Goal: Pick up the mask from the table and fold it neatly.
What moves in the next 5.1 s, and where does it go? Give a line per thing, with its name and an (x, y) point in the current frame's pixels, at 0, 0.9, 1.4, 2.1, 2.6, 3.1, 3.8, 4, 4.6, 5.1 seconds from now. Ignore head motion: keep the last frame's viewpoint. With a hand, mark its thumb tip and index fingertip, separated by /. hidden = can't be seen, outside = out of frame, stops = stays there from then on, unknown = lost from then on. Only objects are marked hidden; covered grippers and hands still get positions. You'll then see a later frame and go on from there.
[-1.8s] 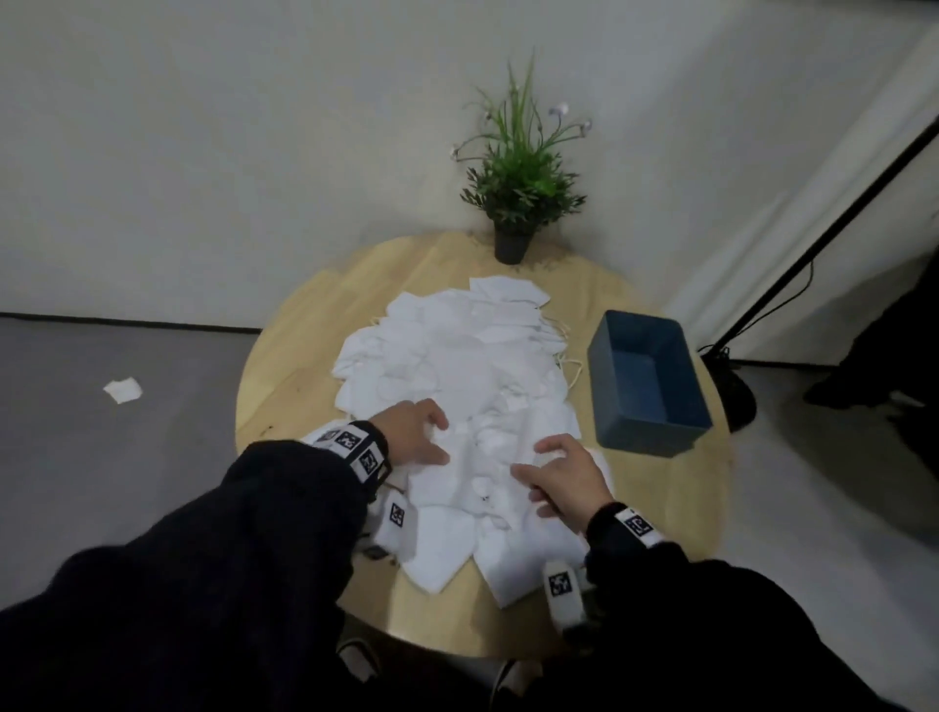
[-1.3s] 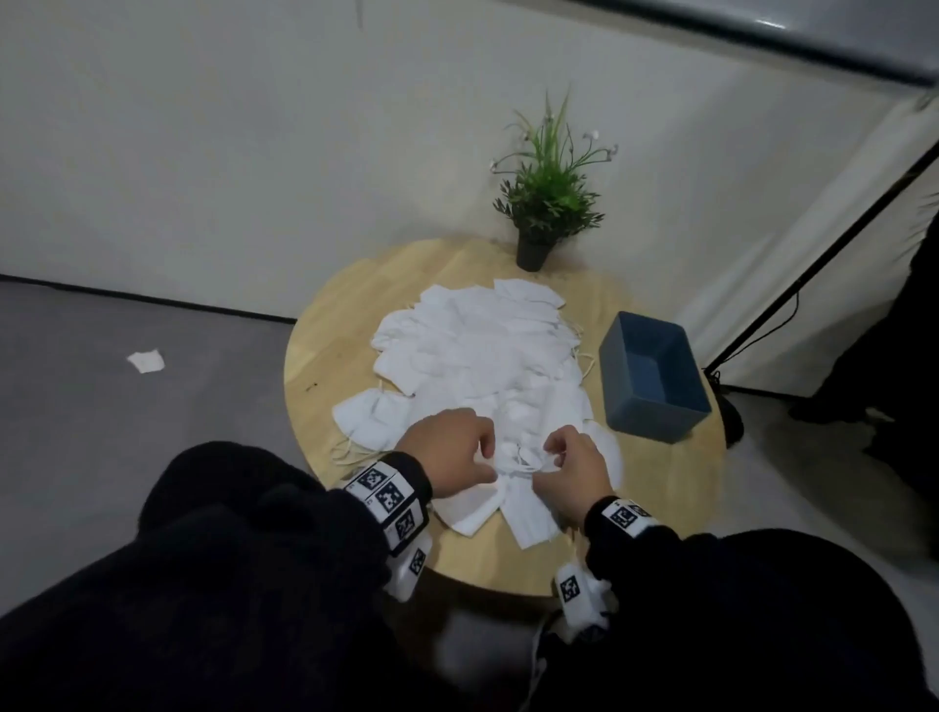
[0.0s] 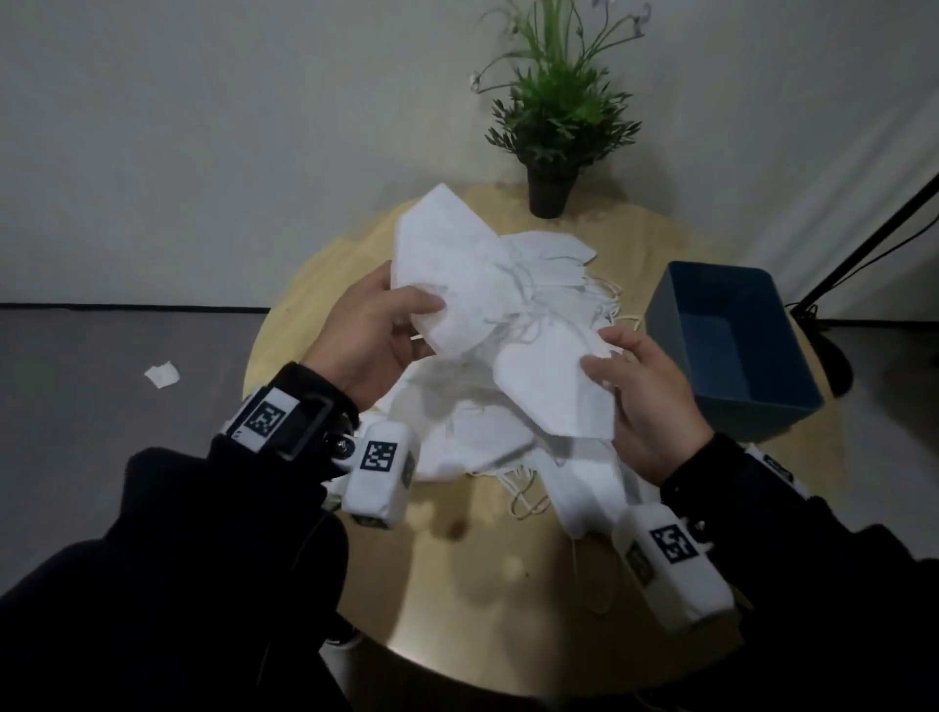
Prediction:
white folded mask: (555, 379) (513, 392) (509, 396) (515, 541) (485, 645) (477, 654) stops
white folded mask: (331, 441) (331, 441) (331, 441) (331, 441) (331, 441) (377, 469) (406, 296) (349, 292) (514, 417) (519, 405)
long white mask: hidden hidden hidden hidden hidden hidden (578, 484) (533, 557) stops
left hand: (438, 310)/(450, 280) (502, 333)/(507, 340) (481, 377)/(484, 358) (445, 482)/(458, 455) (449, 525)/(409, 525) (359, 476)/(375, 388) (402, 327)/(373, 306) (333, 312)/(309, 293) (499, 431)/(504, 418) (507, 395)/(518, 380)
right hand: (583, 361)/(590, 336) (531, 414)/(523, 398) (528, 391)/(515, 369) (528, 497)/(550, 491) (528, 487)/(536, 495) (565, 500)/(553, 413) (556, 378)/(542, 353) (602, 423)/(577, 380) (596, 417)/(584, 383) (527, 396)/(505, 375)

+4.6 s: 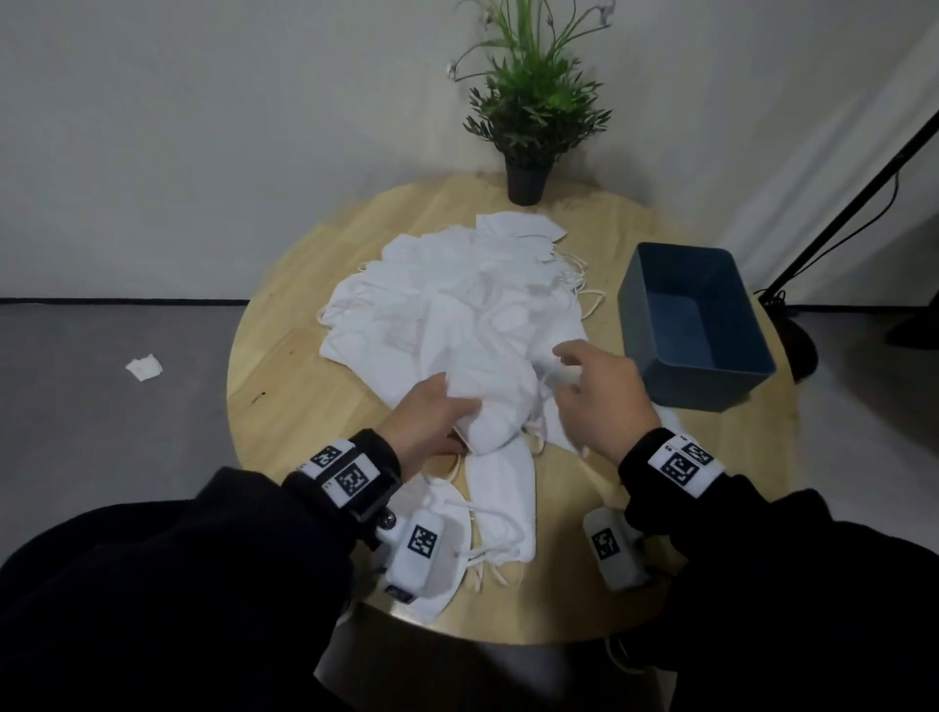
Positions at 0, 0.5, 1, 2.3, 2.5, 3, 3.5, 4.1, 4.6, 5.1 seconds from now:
white folded mask: (491, 389) (495, 372) (399, 297) hidden hidden hidden hidden hidden hidden hidden
white folded mask: hidden hidden (518, 370) (481, 396) (484, 404) (475, 369) (436, 422) (413, 537) (411, 563) (403, 564)
long white mask: (502, 496) (502, 496) (502, 496) (502, 496) (502, 496) (502, 496) (502, 496) (502, 496) (520, 506) (521, 508)
left hand: (477, 403)/(483, 391) (483, 364)/(494, 352) (375, 287)/(381, 281) (465, 377)/(473, 345) (479, 376)/(468, 383) (455, 329)/(454, 344) (402, 394)/(356, 386) (403, 501)/(395, 444) (405, 532)/(432, 478) (409, 556)/(407, 514)
right hand: (568, 387)/(557, 356) (500, 362)/(480, 345) (554, 353)/(550, 337) (524, 383)/(511, 363) (525, 389)/(502, 360) (491, 395)/(490, 407) (508, 397)/(530, 405) (485, 469)/(487, 479) (467, 449)/(477, 448) (463, 549)/(456, 508)

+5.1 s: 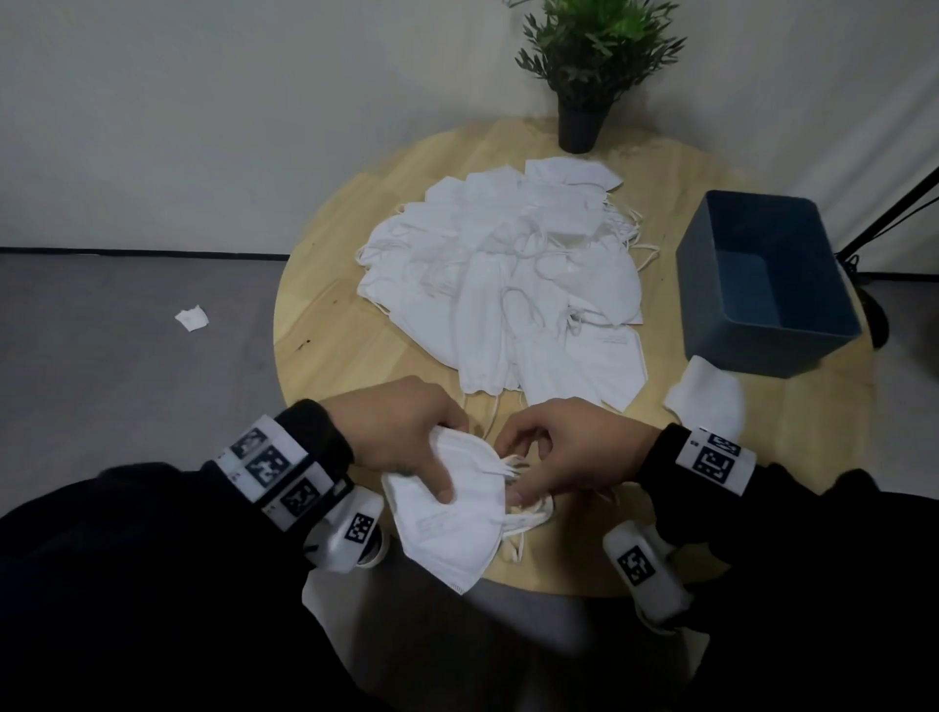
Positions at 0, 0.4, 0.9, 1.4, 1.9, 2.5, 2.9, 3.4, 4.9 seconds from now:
white folded mask: (448, 509) (452, 521) (503, 368) (495, 404) (476, 455) (511, 393) (524, 434) (518, 497) (516, 498)
long white mask: (583, 437) (581, 426) (578, 414) stops
white folded mask: hidden hidden hidden hidden hidden hidden hidden (606, 350) (641, 290)
left hand: (454, 501)/(452, 461) (441, 507)/(463, 446) (515, 399)/(477, 359) (513, 387)/(478, 376) (484, 441)/(484, 427) (494, 420)/(500, 369) (499, 420)/(510, 396) (503, 468)/(528, 434) (556, 220)/(567, 214)
right hand: (508, 499)/(500, 459) (504, 427)/(510, 418) (506, 371)/(503, 356) (504, 387)/(501, 367) (571, 371)/(605, 371) (528, 419)/(504, 398) (540, 369)/(537, 383) (576, 409)/(569, 397) (664, 284)/(683, 230)

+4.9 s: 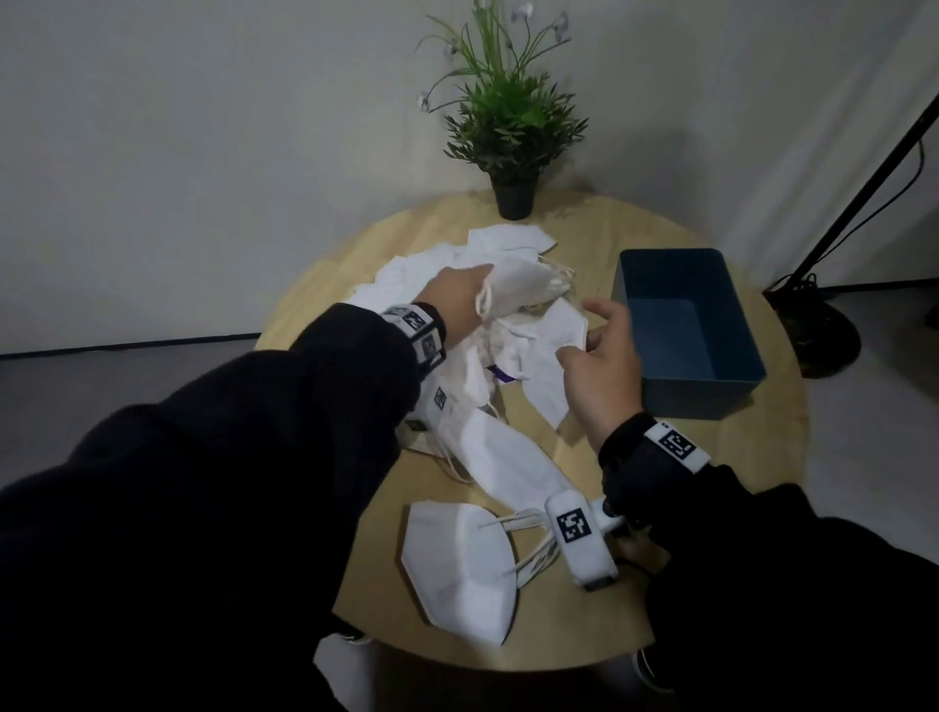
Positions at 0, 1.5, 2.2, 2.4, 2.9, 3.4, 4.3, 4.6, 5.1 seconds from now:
white folded mask: (552, 360) (498, 360) (456, 394) (466, 384) (469, 390) (466, 435) (458, 580) (466, 581) (447, 589)
white folded mask: (521, 285) (402, 319) hidden hidden hidden hidden hidden hidden hidden
left hand: (483, 296)/(494, 288) (379, 333)/(370, 323) (409, 357)/(442, 349) (444, 381)/(454, 306) (434, 369)/(428, 380) (458, 424)/(417, 430) (438, 549)/(423, 539) (450, 590)/(473, 494) (425, 607)/(445, 511)
right hand: (574, 351)/(583, 301) (514, 369)/(517, 348) (510, 384)/(481, 367) (482, 372)/(471, 373) (488, 389)/(485, 377) (497, 379)/(479, 387) (534, 538)/(552, 540) (530, 546)/(545, 511) (525, 453)/(556, 494)

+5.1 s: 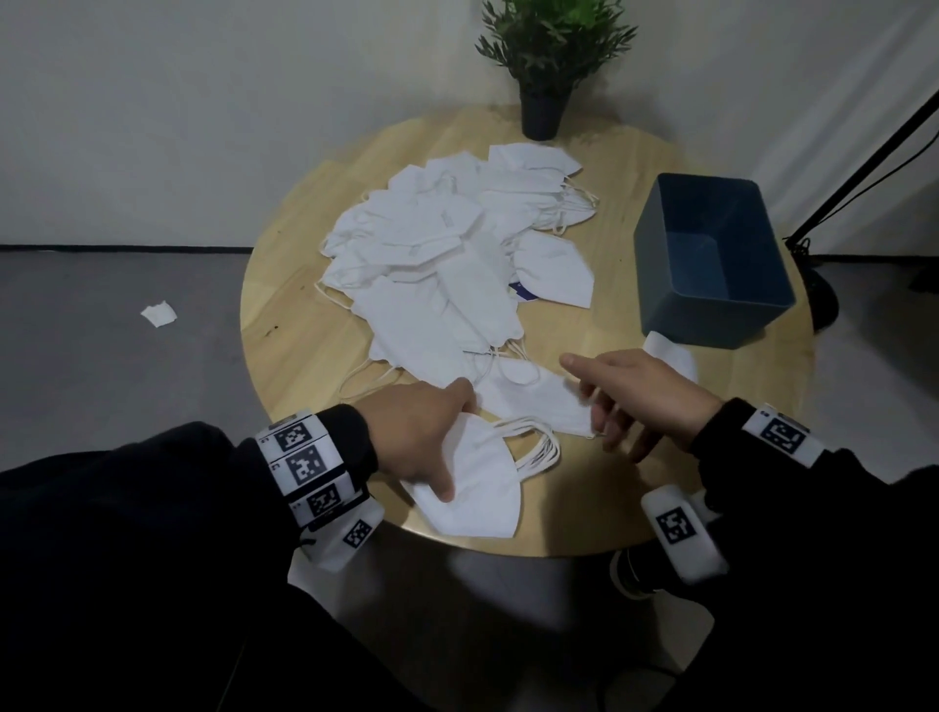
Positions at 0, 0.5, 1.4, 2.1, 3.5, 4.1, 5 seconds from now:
white folded mask: (472, 482) (467, 469) (513, 382) (483, 432) (463, 470) (475, 469) (474, 467)
left hand: (449, 498)/(467, 413) (451, 478)/(456, 417) (482, 403)/(485, 341) (457, 410)/(472, 393) (413, 453)/(432, 416) (400, 425)/(428, 416) (414, 233)/(409, 214)
right hand: (561, 355)/(582, 401) (563, 452)/(567, 462) (490, 394)/(503, 373) (538, 355)/(565, 359) (502, 534)/(466, 396) (471, 438)/(467, 354) (552, 292)/(563, 280)

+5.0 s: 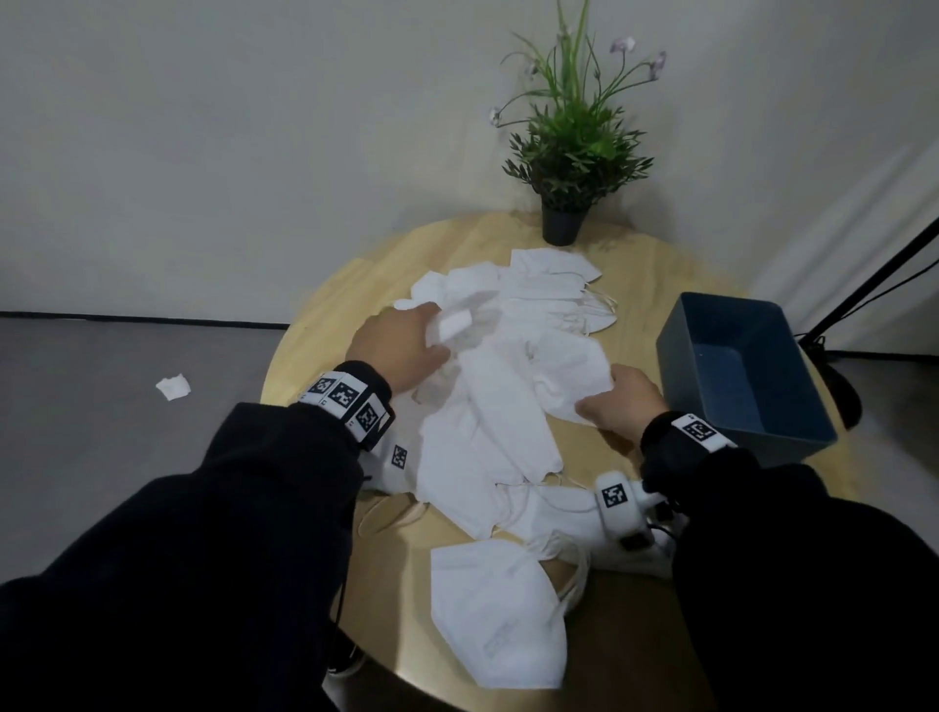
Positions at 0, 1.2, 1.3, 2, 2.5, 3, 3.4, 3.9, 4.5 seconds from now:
white folded mask: (572, 373) (586, 368) (584, 384) (551, 372) (540, 405) (508, 467) (498, 614) (500, 621) (508, 626)
white folded mask: (452, 326) (490, 369) (457, 303) hidden hidden hidden hidden hidden hidden
left hand: (441, 345)/(436, 324) (452, 361)/(451, 357) (422, 315)/(418, 323) (502, 385)/(511, 363) (477, 378)/(527, 338) (448, 425)/(471, 421) (427, 574)/(448, 571) (439, 578)/(446, 552) (479, 608)/(485, 577)
right hand: (578, 406)/(588, 392) (595, 369)/(592, 358) (599, 363)/(593, 356) (573, 390)/(555, 354) (614, 369)/(623, 387) (589, 425)/(584, 418) (574, 547)/(567, 532) (573, 545)/(569, 537) (557, 561)/(545, 547)

